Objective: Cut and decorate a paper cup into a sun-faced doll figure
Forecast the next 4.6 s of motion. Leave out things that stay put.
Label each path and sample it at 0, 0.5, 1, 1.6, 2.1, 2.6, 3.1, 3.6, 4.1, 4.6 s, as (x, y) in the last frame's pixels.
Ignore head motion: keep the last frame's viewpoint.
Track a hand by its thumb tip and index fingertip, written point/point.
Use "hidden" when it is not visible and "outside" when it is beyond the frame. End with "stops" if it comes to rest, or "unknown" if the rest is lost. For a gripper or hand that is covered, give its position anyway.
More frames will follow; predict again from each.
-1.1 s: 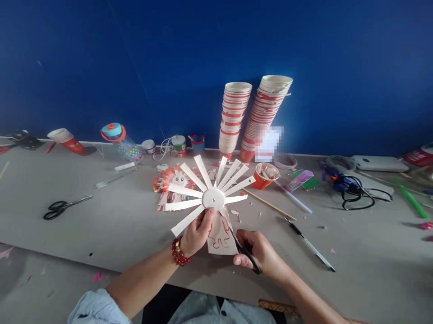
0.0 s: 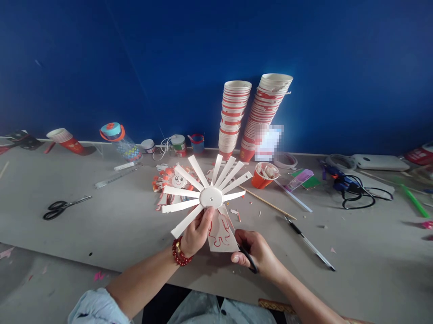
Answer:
sun-shaped paper cup cutout: (211, 200) (212, 203) (213, 203) (207, 194) (221, 205) (228, 216) (227, 217) (228, 221) stops
black-handled scissors: (241, 248) (242, 251) (242, 249) (242, 248) (274, 254) (275, 257) (269, 257) stops
left hand: (210, 211)/(212, 206) (211, 215)/(213, 209) (212, 214)/(215, 213) (204, 201)/(209, 199) (215, 207)/(220, 210) (220, 217)/(219, 226) (221, 219)/(221, 227) (222, 223)/(227, 229) (222, 224)/(230, 231) (222, 223)/(231, 230)
right hand: (232, 259)/(244, 251) (233, 259)/(245, 252) (229, 256)/(246, 250) (242, 270)/(250, 256) (269, 272)/(286, 261) (270, 273)/(289, 262) (268, 278)/(284, 260) (267, 278)/(280, 260) (264, 274)/(277, 257) (263, 271)/(280, 254)

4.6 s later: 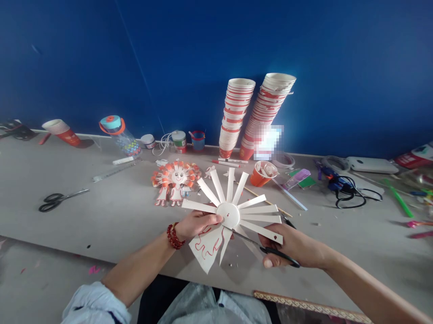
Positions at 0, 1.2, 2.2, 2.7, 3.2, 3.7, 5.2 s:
sun-shaped paper cup cutout: (227, 216) (227, 215) (221, 202) (220, 200) (219, 200) (213, 193) (209, 191)
black-handled scissors: (264, 248) (263, 247) (272, 248) (246, 209) (250, 209) (258, 206) (242, 229)
left hand: (222, 218)/(230, 225) (222, 217)/(232, 225) (215, 204)/(221, 209) (217, 205)/(218, 206) unknown
right hand: (260, 264)/(277, 248) (262, 263)/(275, 248) (271, 266)/(285, 255) (229, 217)/(237, 210) (232, 211)/(239, 207) (240, 209)/(250, 208) (235, 237)/(242, 236)

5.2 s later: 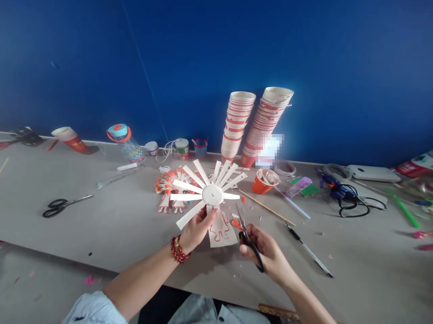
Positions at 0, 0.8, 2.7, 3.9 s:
sun-shaped paper cup cutout: (212, 198) (204, 195) (211, 198) (220, 218)
black-handled scissors: (246, 238) (238, 260) (241, 235) (241, 235)
white marker with red cap: (233, 171) (233, 171) (229, 169) (263, 253)
left hand: (216, 209)/(217, 216) (212, 207)/(211, 217) (211, 204)/(213, 204) (236, 247)/(225, 240)
right hand: (239, 246)/(246, 244) (237, 272)/(239, 272) (224, 167)/(224, 164) (257, 258)/(247, 243)

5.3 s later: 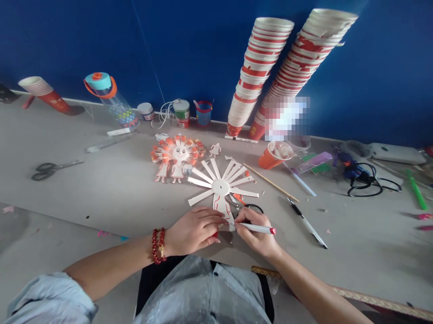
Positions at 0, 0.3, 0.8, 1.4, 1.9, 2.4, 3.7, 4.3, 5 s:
white marker with red cap: (256, 228) (255, 228) (255, 228) (255, 229) (255, 228) (253, 227) (261, 252) (240, 260) (267, 190)
left hand: (220, 241)/(223, 233) (221, 241)/(223, 232) (220, 241)/(223, 232) (221, 240)/(223, 233) (221, 241)/(223, 232) (221, 240)/(223, 232) (236, 255)/(228, 247) (239, 268)/(220, 267) (215, 193)/(208, 198)
right hand: (240, 223)/(240, 229) (238, 223)/(238, 228) (238, 223)/(238, 228) (240, 225)/(239, 230) (239, 224)/(239, 229) (238, 223)/(238, 228) (245, 245)/(246, 256) (253, 261)/(262, 274) (272, 196)/(271, 194)

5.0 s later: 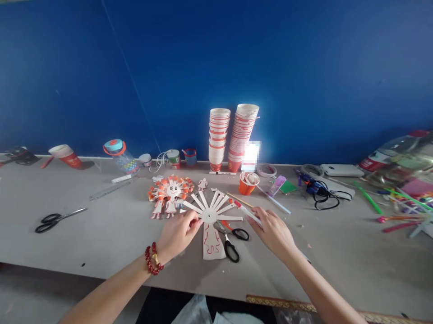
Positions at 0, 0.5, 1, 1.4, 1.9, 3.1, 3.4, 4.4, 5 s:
sun-shaped paper cup cutout: (210, 218) (210, 218) (209, 213) (209, 213) (208, 203) (193, 191) (192, 191) (192, 192) (196, 191)
black-handled scissors: (229, 238) (236, 240) (234, 242) (230, 242) (243, 242) (222, 234) (222, 235) (223, 236) (225, 239)
left hand: (201, 219)/(197, 225) (201, 242)/(204, 240) (199, 241)/(205, 235) (206, 221)/(211, 224) (212, 208)/(215, 207) (201, 201)/(202, 194) (200, 201)/(201, 195) (201, 201)/(201, 192) (203, 202)/(205, 195)
right hand: (249, 217)/(250, 216) (244, 246)/(237, 237) (235, 238)/(233, 228) (231, 244)/(231, 237) (246, 250)/(242, 241) (219, 236)/(216, 235) (218, 237)/(218, 238) (219, 239)/(221, 242) (220, 241)/(222, 246)

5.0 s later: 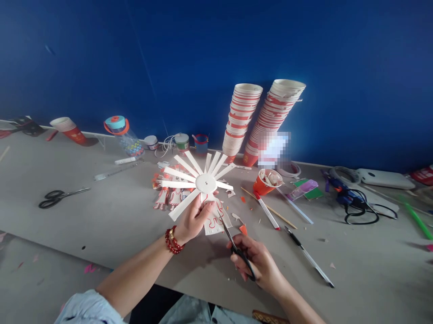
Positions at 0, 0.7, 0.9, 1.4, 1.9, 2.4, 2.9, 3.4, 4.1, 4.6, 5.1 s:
sun-shaped paper cup cutout: (206, 186) (211, 188) (213, 189) (215, 191) (216, 192) stops
black-handled scissors: (234, 246) (236, 250) (236, 251) stops
left hand: (213, 202)/(216, 193) (215, 203)/(220, 197) (215, 204)/(221, 198) (216, 206)/(223, 202) (217, 206)/(223, 202) (216, 204)/(224, 202) (216, 204)/(227, 209) stops
right hand: (230, 251)/(230, 252) (231, 258)/(231, 256) (231, 262)/(231, 258) (233, 265)/(231, 260) (232, 264)/(231, 261) (232, 266)/(230, 260) (234, 268)/(228, 259) stops

